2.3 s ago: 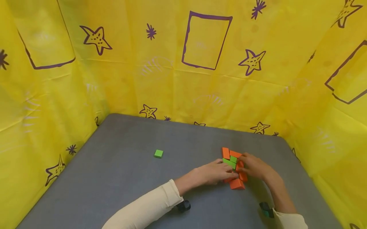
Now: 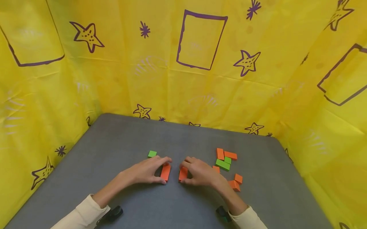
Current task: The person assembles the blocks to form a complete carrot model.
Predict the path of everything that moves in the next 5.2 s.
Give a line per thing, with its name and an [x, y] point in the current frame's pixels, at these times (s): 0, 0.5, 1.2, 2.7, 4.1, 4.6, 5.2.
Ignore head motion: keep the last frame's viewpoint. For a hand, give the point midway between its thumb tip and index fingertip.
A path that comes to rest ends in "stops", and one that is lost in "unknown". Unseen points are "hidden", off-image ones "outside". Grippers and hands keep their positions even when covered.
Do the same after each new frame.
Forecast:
orange rectangular block: [183, 173] [177, 174] stops
orange rectangular block: [231, 155] [231, 155] [231, 155] [231, 155] [238, 160] [236, 156] [196, 173]
left hand: [167, 175] [167, 174] [168, 173] [168, 174] [168, 184] stops
right hand: [178, 178] [169, 177] [164, 174] [191, 160] [236, 162] [233, 160] [193, 177]

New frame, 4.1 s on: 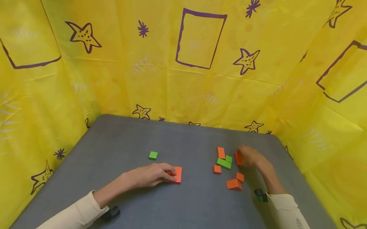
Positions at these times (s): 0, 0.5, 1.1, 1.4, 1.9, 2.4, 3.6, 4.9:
orange rectangular block: [239, 158] [237, 155] [198, 173] [189, 176] stops
left hand: [170, 185] [170, 183] [172, 184] [175, 184] [177, 184] [177, 185] [175, 184] [174, 183]
right hand: [237, 161] [234, 159] [195, 177] [185, 180] [183, 179] [183, 179] [183, 179] [214, 165]

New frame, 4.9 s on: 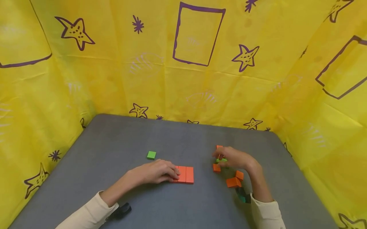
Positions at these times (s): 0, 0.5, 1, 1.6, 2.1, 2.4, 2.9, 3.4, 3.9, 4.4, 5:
small orange square block: [217, 168] [213, 170] [211, 170] [185, 185] [178, 187] stops
right hand: [213, 165] [209, 173] [210, 173] [183, 188] [176, 190] [173, 188] [174, 188] [176, 185] [221, 167] [242, 178] [246, 170]

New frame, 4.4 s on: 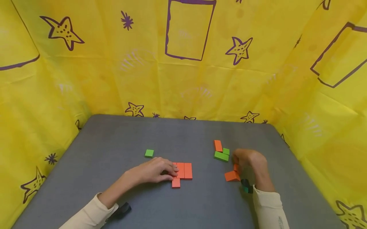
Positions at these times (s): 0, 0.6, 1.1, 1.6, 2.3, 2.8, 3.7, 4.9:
small orange square block: [237, 168] [239, 162] [220, 162] [190, 178] [183, 183] stops
orange rectangular block: [218, 146] [218, 146] [218, 146] [218, 146] [218, 146] [218, 146] hidden [209, 145]
right hand: [240, 172] [243, 164] [221, 165] [191, 180] [181, 186] [178, 186] [200, 151] [206, 152]

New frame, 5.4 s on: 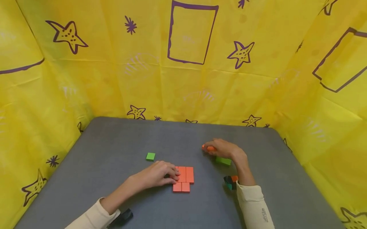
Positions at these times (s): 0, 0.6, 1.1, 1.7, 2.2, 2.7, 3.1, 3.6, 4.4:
orange rectangular block: [208, 148] [194, 164] [177, 199] [178, 197] [178, 196] [173, 197] stops
orange triangular block: [235, 179] [235, 179] [235, 179] [235, 179] [235, 179] [235, 179] [235, 179] [235, 185] [225, 186]
right hand: [207, 154] [195, 169] [180, 204] [179, 200] [175, 197] [196, 179] [226, 177] [235, 190] [226, 191]

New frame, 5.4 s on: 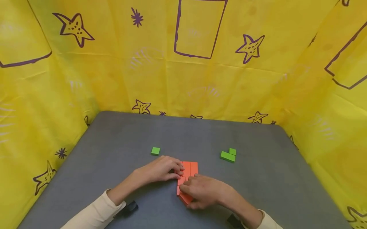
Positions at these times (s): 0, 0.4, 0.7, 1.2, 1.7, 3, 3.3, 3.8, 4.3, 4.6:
green rectangular block: [228, 156] [228, 156] [228, 156] [228, 156] [228, 156] [227, 156] [225, 157] [223, 156] [201, 148] [188, 152]
left hand: [179, 179] [179, 179] [179, 179] [178, 179] [178, 179] [179, 187] stops
right hand: [186, 203] [183, 203] [183, 203] [183, 205] [182, 205] [230, 160] [230, 163] [229, 159] [204, 151] [189, 155]

